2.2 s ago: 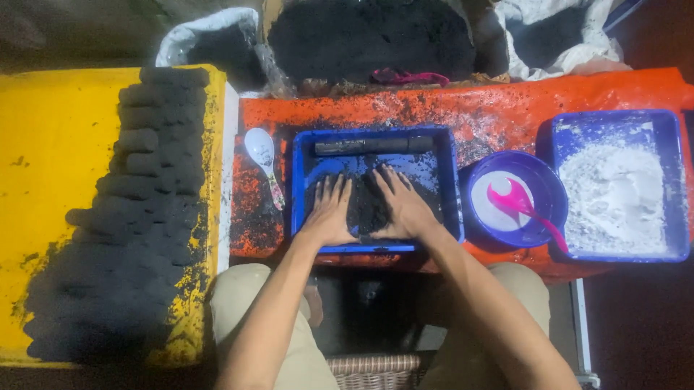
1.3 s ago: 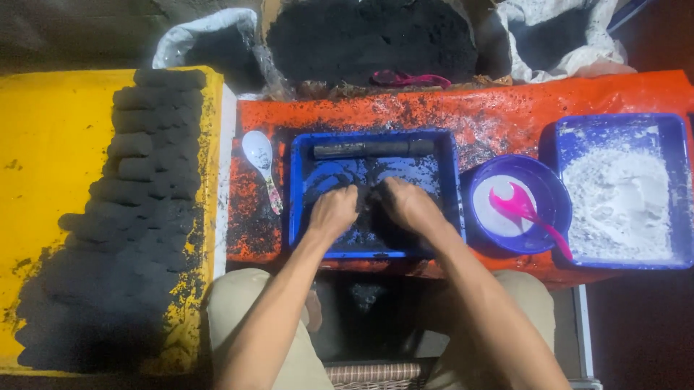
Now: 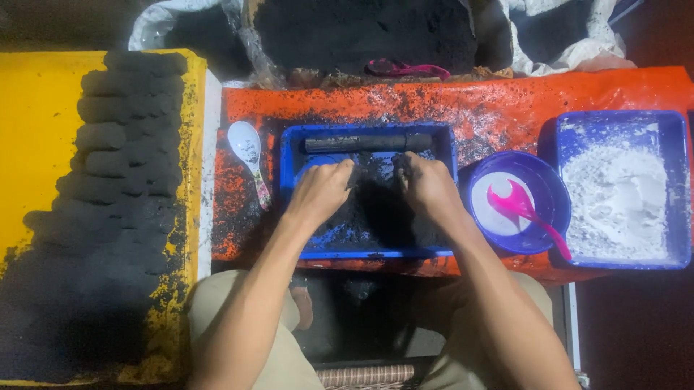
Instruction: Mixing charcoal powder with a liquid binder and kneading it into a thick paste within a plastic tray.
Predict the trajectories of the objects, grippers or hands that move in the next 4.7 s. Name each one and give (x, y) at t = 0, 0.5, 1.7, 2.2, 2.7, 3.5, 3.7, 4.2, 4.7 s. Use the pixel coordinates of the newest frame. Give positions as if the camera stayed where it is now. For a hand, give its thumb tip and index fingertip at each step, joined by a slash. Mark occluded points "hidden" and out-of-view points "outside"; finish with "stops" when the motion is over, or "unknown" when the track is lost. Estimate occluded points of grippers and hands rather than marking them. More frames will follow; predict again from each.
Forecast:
left hand: (343, 183)/(348, 174) (348, 180)/(351, 183) (344, 185)/(365, 161) (353, 182)/(354, 181) (356, 181)/(359, 176) (338, 174)/(345, 162) (342, 175)/(347, 172) (339, 249)/(335, 187) (358, 237)/(362, 178)
right hand: (403, 176)/(404, 171) (401, 180)/(399, 171) (391, 177)/(389, 168) (405, 176)/(403, 173) (396, 189)/(392, 171) (350, 217)/(355, 217) (344, 228)/(336, 229) (382, 194)/(387, 184) (369, 242)/(382, 169)

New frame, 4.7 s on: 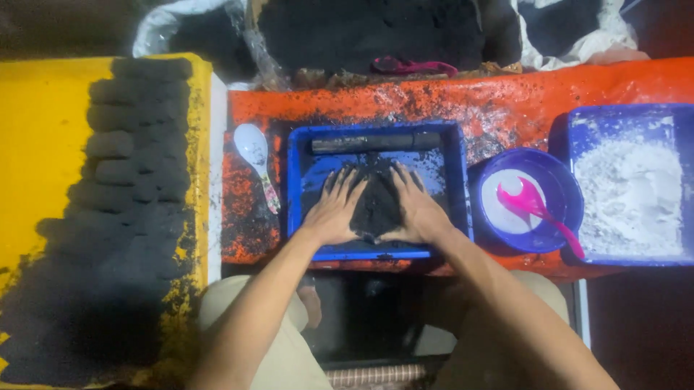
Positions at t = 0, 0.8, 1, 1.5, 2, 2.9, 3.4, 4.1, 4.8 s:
black charcoal mixture: (375, 203) (373, 200) (378, 202) (375, 203) (366, 202) (356, 201) (379, 199) (377, 205) (386, 204)
left hand: (367, 238)/(370, 179) (356, 194)/(361, 188) (357, 187)/(360, 182) (374, 232)/(324, 203) (356, 190)/(348, 167) (350, 203)/(331, 171) (383, 216)/(376, 173) (343, 201)/(349, 171) (359, 190)/(361, 178)
right hand: (378, 243)/(390, 169) (390, 204)/(387, 186) (400, 196)/(403, 179) (388, 237)/(421, 177) (362, 252)/(367, 175) (359, 198)/(352, 186) (376, 226)/(379, 172) (401, 196)/(402, 171) (408, 181)/(407, 160)

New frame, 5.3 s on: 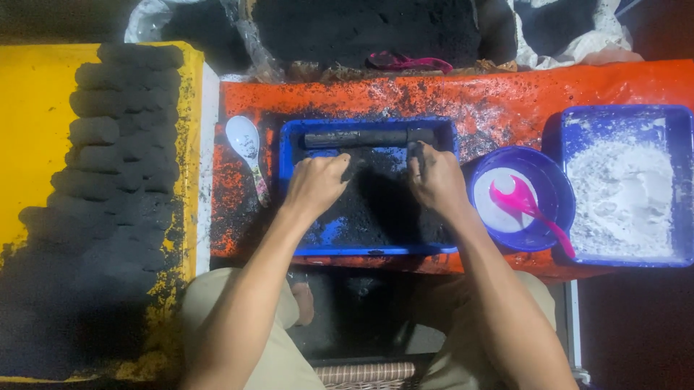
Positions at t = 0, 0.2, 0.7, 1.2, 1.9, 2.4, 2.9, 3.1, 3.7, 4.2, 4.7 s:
left hand: (341, 175)/(343, 173) (346, 166)/(340, 184) (343, 173)/(346, 172) (343, 176)/(361, 154) (329, 244)/(323, 181) (352, 223)/(360, 170) (346, 205)/(357, 173) (349, 198)/(356, 171) (344, 189)/(358, 159) (348, 173)/(350, 163) (343, 170)/(345, 177)
right hand: (413, 161)/(415, 158) (401, 168)/(405, 153) (416, 158)/(419, 162) (398, 177)/(394, 150) (403, 245)/(420, 174) (371, 219)/(363, 175) (382, 201)/(377, 172) (384, 192)/(382, 165) (386, 173)/(385, 153) (409, 153)/(406, 162) (403, 157)/(404, 161)

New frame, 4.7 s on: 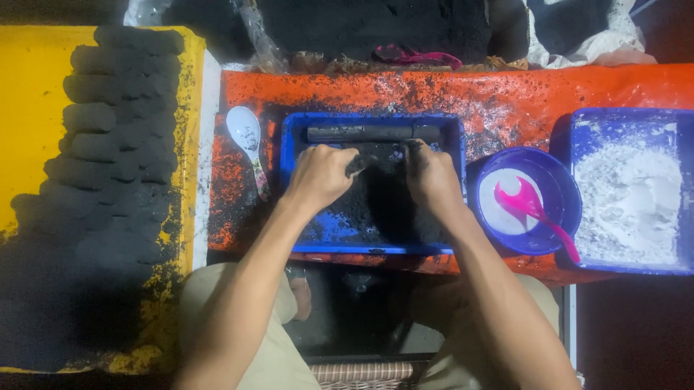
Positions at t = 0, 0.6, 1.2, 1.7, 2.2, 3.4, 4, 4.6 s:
left hand: (348, 166)/(349, 174) (347, 168)/(350, 150) (333, 172)/(340, 161) (333, 175)/(341, 167) (356, 176)/(351, 176) (372, 196)/(369, 154) (357, 186)/(361, 171) (345, 179)/(356, 164)
right hand: (409, 155)/(410, 159) (397, 154)/(406, 177) (404, 151)/(403, 150) (400, 169)/(398, 163) (402, 155)/(407, 174) (400, 199)/(408, 149) (389, 193)/(383, 177) (407, 175)/(409, 164)

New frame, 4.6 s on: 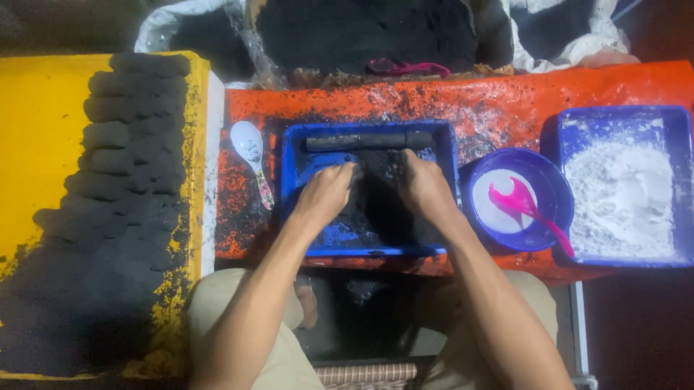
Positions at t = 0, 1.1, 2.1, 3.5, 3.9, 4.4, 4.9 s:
left hand: (342, 184)/(352, 169) (331, 171)/(337, 155) (337, 191)/(334, 194) (355, 195)/(351, 194) (340, 195)/(353, 176) (346, 179)/(353, 178) (328, 180)/(342, 153)
right hand: (401, 177)/(402, 167) (407, 163)/(409, 160) (393, 161)/(397, 168) (374, 205)/(366, 183) (388, 180)/(390, 165) (391, 174)/(394, 172) (403, 169)/(404, 159)

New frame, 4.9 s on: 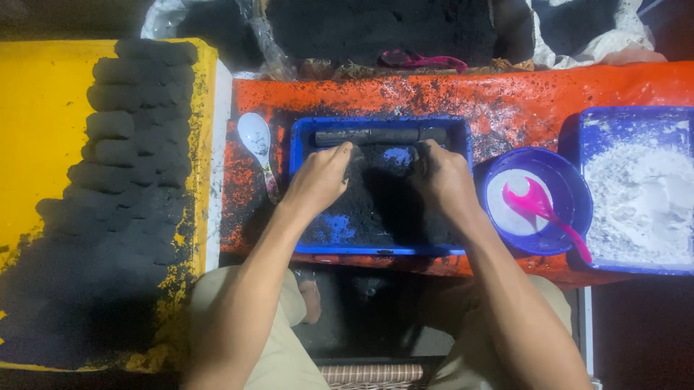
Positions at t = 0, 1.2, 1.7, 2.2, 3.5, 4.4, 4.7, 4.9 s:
left hand: (338, 176)/(354, 148) (357, 184)/(375, 143) (363, 164)/(369, 165) (341, 170)/(362, 144) (383, 237)/(385, 179) (346, 182)/(361, 153) (342, 178)/(352, 148) (338, 174)/(350, 140)
right hand: (416, 167)/(419, 156) (419, 154)/(412, 162) (413, 168)/(414, 171) (401, 168)/(401, 161) (408, 172)/(415, 162) (404, 166)/(406, 152) (409, 155)/(410, 157) (404, 160)/(406, 151)

